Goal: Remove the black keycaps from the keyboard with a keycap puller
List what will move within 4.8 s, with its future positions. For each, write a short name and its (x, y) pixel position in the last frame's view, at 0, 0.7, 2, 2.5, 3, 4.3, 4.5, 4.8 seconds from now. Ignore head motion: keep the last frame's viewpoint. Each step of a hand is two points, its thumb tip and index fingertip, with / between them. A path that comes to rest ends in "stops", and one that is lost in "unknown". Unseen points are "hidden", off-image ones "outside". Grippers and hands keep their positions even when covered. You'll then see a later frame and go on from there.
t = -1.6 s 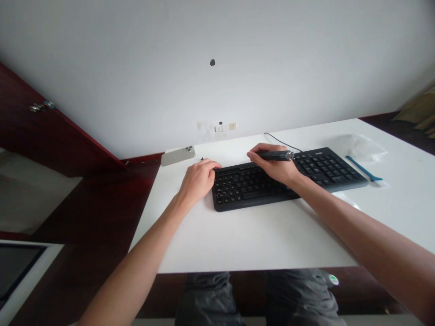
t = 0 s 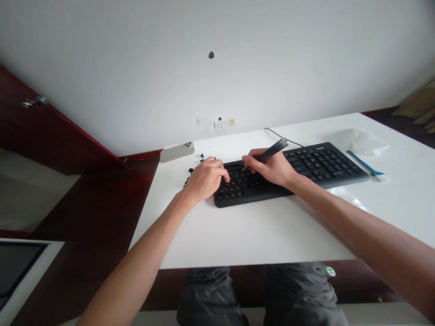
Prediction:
black pen-shaped keycap puller: (271, 152) (269, 149) (259, 160) (256, 161) (254, 160) (257, 163) stops
left hand: (217, 171)/(228, 183) (220, 174)/(237, 178) (224, 176)/(239, 175) (237, 178)/(239, 174) (240, 174)/(238, 173) (233, 178)/(239, 174) (235, 176)/(237, 174) (237, 175)/(237, 173)
right hand: (242, 157)/(248, 168) (243, 155)/(248, 169) (236, 171)/(243, 178) (235, 168)/(240, 174) stops

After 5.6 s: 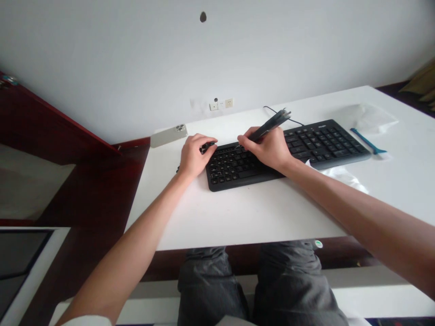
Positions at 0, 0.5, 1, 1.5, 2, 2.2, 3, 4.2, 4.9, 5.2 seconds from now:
black pen-shaped keycap puller: (268, 126) (271, 121) (268, 122) (260, 129) (264, 145) (261, 149) (267, 142) (269, 137) (267, 140) (266, 141)
small black keycap: (206, 147) (195, 148) hidden hidden hidden hidden hidden hidden hidden hidden
left hand: (215, 146)/(218, 144) (200, 149)/(206, 144) (215, 151)/(224, 146) (230, 159)/(237, 151) (239, 173)/(240, 150) (241, 181)/(241, 151) stops
right hand: (239, 137)/(243, 144) (244, 134)/(249, 142) (243, 135)/(248, 144) (239, 143)/(243, 148) (240, 148)/(241, 152) (239, 149)/(241, 154) (242, 147)/(244, 151) (243, 144)/(245, 150) (242, 148)/(243, 152) (242, 148)/(243, 152)

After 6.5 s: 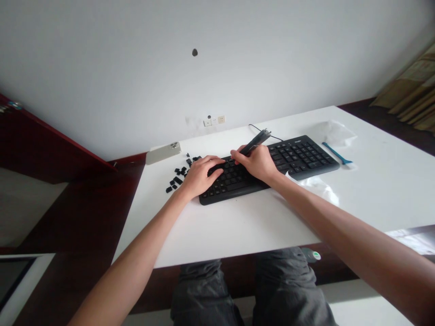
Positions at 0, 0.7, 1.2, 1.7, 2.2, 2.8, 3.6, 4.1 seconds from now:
black pen-shaped keycap puller: (253, 144) (258, 137) (252, 138) (254, 147) (248, 156) (246, 154) (253, 139) (248, 141)
left hand: (222, 169)/(226, 163) (210, 156)/(217, 158) (220, 165)/(229, 165) (221, 166)/(229, 165) (219, 166)/(227, 167) (223, 167)/(228, 165) (232, 164)/(230, 167) (223, 163)/(226, 157)
right hand: (233, 152)/(236, 161) (233, 143)/(234, 152) (232, 151)/(236, 156) (234, 163)/(236, 161) (234, 167)/(237, 167) (224, 161)/(231, 164) (237, 134)/(232, 158) (229, 153)/(233, 153)

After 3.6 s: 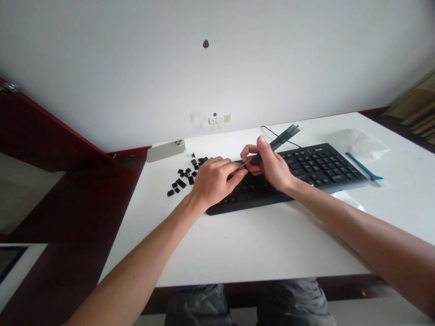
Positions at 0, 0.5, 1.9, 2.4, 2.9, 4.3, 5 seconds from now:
black pen-shaped keycap puller: (276, 144) (267, 146) (245, 173) (238, 173) (238, 161) (257, 150) (255, 141)
left hand: (246, 171)/(242, 173) (235, 167)/(238, 161) (232, 171)/(234, 172) (231, 172)/(234, 172) (236, 171)/(234, 171) (233, 168)/(237, 170) (248, 176)/(247, 174)
right hand: (258, 136)/(246, 163) (244, 157)/(247, 157) (255, 168)/(245, 170) (249, 168)/(245, 171) (243, 168)/(248, 172) (247, 159)/(252, 161) (253, 147)/(255, 160)

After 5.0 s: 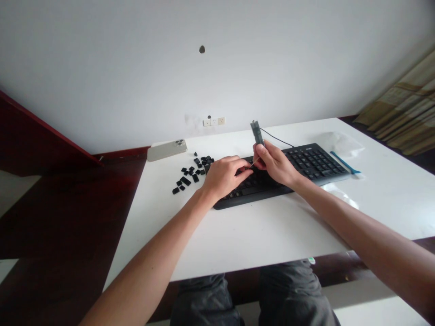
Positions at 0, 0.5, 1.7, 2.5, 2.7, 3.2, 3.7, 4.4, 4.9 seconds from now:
black pen-shaped keycap puller: (258, 139) (259, 143) (236, 157) (237, 157) (238, 157) (241, 157) (239, 153) stops
left hand: (251, 172)/(250, 170) (233, 159)/(236, 154) (239, 168)/(241, 168) (240, 168)/(239, 167) (239, 168)/(239, 166) (238, 168)/(242, 165) (239, 167)/(243, 164) (242, 168)/(242, 164) (243, 167)/(245, 166)
right hand: (258, 145)/(258, 157) (249, 155)/(257, 155) (248, 164)/(246, 162) (246, 164)/(246, 162) (246, 163)/(245, 163) (248, 163)/(248, 165) (242, 163)/(246, 164) (245, 160)/(241, 155) (247, 161)/(246, 155)

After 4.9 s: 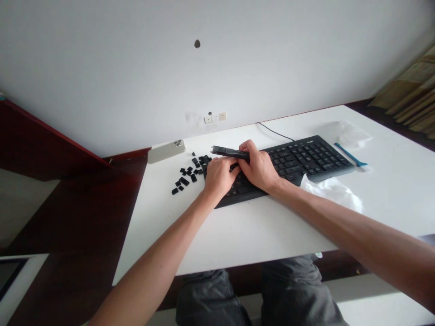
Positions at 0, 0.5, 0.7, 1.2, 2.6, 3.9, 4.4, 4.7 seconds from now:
black pen-shaped keycap puller: (232, 153) (245, 140) (236, 149) (234, 155) (235, 156) (237, 157) stops
right hand: (243, 160)/(241, 153) (251, 149)/(250, 144) (248, 153)/(244, 147) (242, 158)/(242, 157) (243, 161)/(251, 164) (242, 163)/(249, 168) (244, 161)/(252, 167) (242, 161)/(252, 167)

